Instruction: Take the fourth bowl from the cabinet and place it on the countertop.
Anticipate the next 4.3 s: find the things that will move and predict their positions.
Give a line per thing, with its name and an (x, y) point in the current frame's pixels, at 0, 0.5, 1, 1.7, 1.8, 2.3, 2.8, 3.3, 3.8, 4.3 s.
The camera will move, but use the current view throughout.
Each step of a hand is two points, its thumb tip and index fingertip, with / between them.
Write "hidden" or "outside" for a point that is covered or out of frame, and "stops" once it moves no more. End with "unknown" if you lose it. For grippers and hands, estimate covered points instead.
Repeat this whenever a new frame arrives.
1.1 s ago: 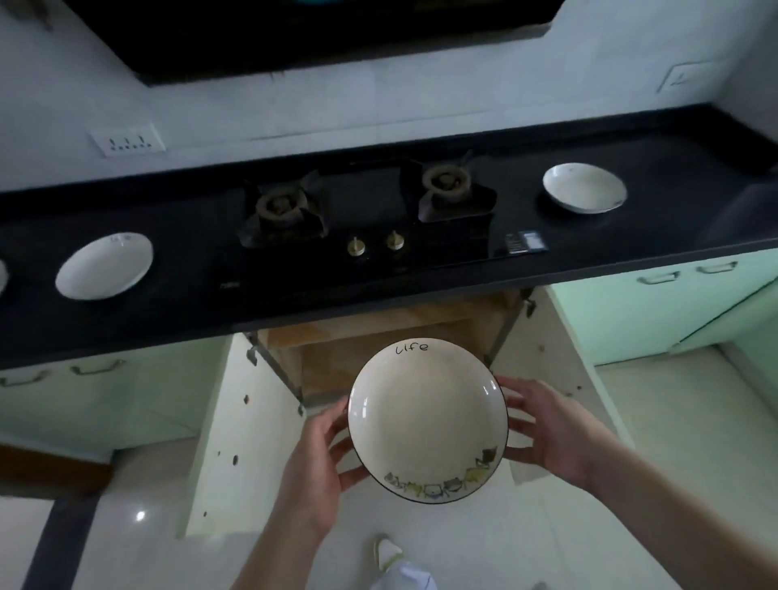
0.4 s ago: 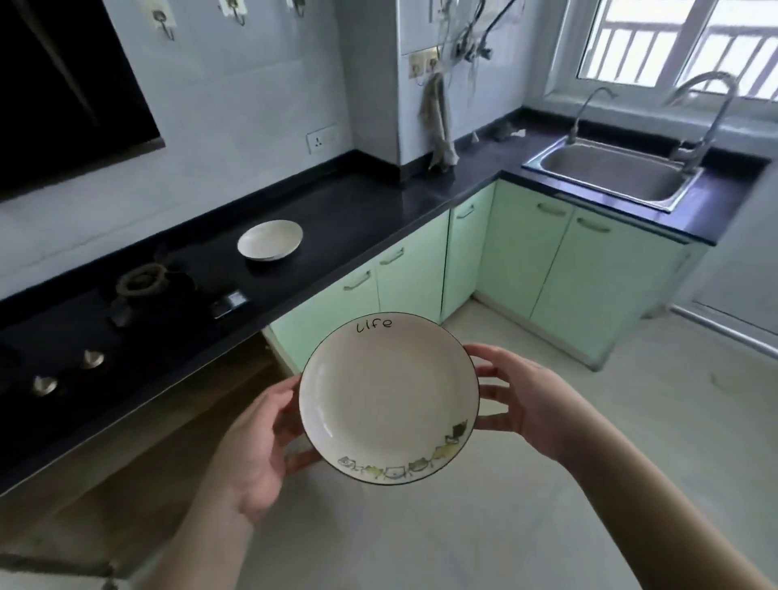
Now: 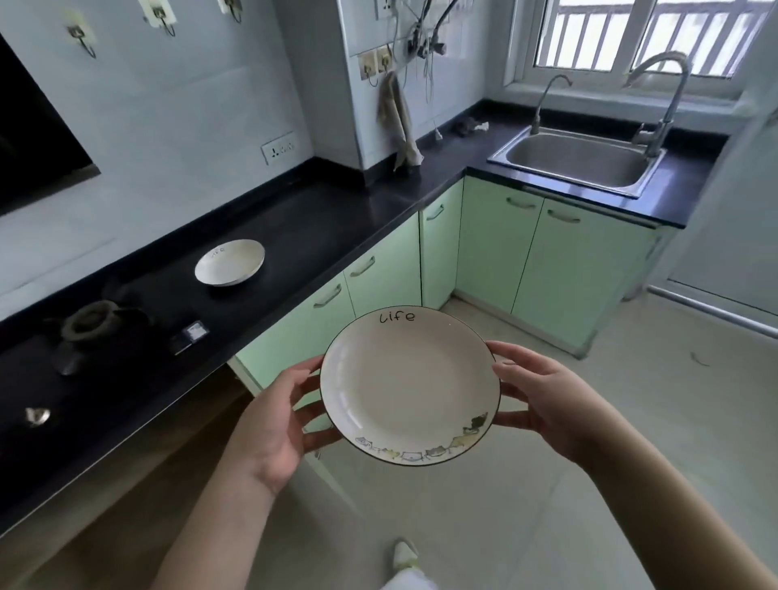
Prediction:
white shallow bowl with cat pattern: (410, 386) (387, 293) (414, 242) (336, 213) (325, 210) (317, 217) stops
left hand: (308, 369)/(332, 357) (325, 291)/(330, 273) (365, 244)/(369, 230) (297, 229)/(291, 219) (287, 226)/(281, 217) (286, 230)/(282, 222) (293, 224)/(284, 224) stops
right hand: (493, 368)/(474, 347) (447, 289)/(434, 267) (462, 235)/(453, 218) (369, 197)/(358, 186) (355, 195)/(345, 186) (343, 205)/(333, 198) (335, 197)/(327, 190) stops

